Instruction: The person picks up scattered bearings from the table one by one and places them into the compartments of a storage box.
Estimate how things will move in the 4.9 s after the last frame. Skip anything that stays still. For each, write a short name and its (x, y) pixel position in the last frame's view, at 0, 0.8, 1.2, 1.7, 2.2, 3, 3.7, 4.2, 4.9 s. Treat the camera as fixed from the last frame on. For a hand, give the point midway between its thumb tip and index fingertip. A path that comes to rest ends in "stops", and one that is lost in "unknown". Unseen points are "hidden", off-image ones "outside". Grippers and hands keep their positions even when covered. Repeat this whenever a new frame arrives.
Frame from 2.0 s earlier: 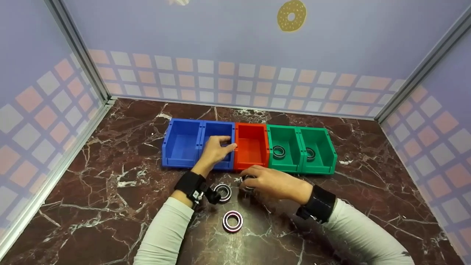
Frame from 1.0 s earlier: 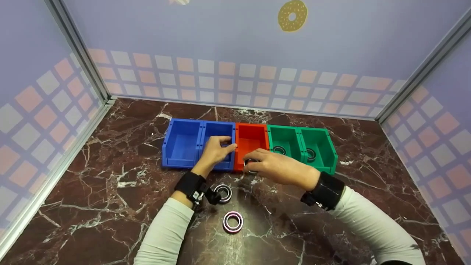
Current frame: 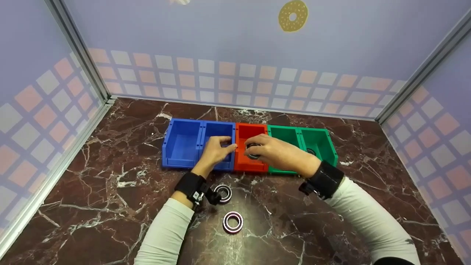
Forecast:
black and silver ring bearing: (254, 151) (252, 142) (252, 140) (253, 139) (252, 139) (249, 142) (248, 144) (247, 146) (247, 149)
right hand: (248, 154) (246, 144) (247, 141) (247, 140) (246, 140) (244, 144) (242, 146) (242, 148) (244, 151)

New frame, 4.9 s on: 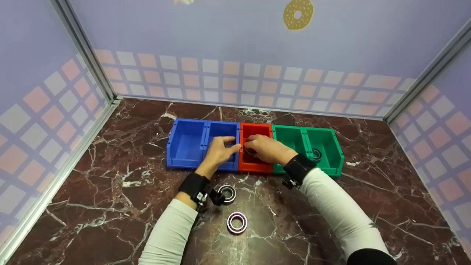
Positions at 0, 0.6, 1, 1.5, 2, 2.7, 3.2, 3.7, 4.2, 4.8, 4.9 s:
right hand: (248, 151) (247, 152) (247, 151) (247, 152) (248, 152) (255, 147) (279, 140) (297, 140) stops

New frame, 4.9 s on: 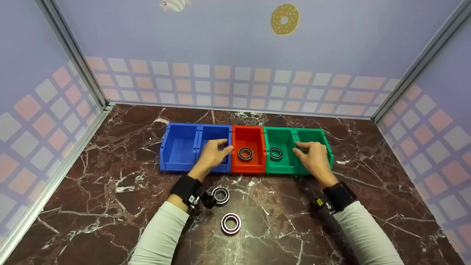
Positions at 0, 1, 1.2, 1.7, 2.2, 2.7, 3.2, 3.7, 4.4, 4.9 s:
left hand: (227, 140) (222, 177) (222, 184) (225, 195) (225, 198) (225, 198) (225, 197) (224, 198) (221, 196) (220, 190)

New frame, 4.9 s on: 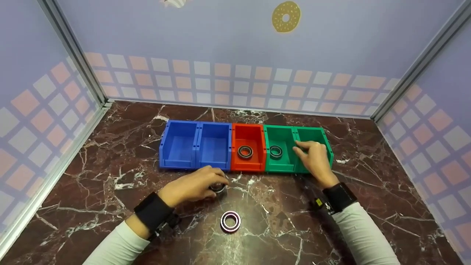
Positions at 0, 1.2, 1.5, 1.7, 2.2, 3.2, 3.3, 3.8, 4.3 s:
black and silver ring bearing: (216, 184) (215, 165) (213, 158) (211, 154) (210, 143) (212, 138) stops
left hand: (220, 188) (219, 165) (217, 160) (216, 155) (215, 145) (217, 138) stops

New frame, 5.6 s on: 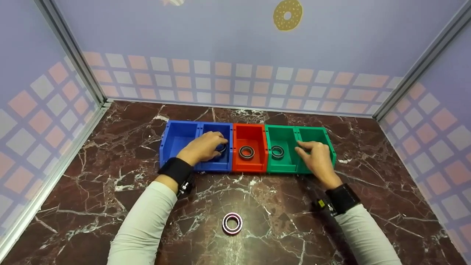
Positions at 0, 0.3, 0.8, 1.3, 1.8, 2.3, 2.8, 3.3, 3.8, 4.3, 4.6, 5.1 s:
left hand: (222, 146) (221, 148) (220, 150) (219, 150) (219, 151) (219, 151) (218, 151) (219, 151) (223, 150) (230, 165) (236, 188) (241, 212)

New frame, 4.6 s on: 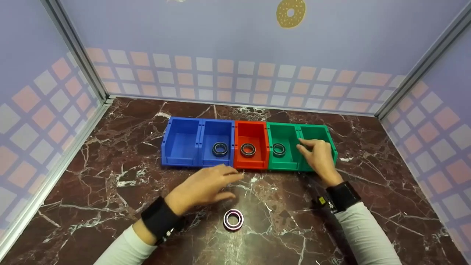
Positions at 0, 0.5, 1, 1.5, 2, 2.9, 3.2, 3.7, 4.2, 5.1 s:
shiny silver ring bearing: (233, 219) (233, 219) (233, 219) (234, 220) (234, 220) (234, 219) (234, 219) (232, 219) (229, 216) (221, 203)
left hand: (237, 184) (242, 208) (243, 222) (238, 225) (235, 224) (234, 222) (232, 222) (229, 220) (227, 220) (222, 205)

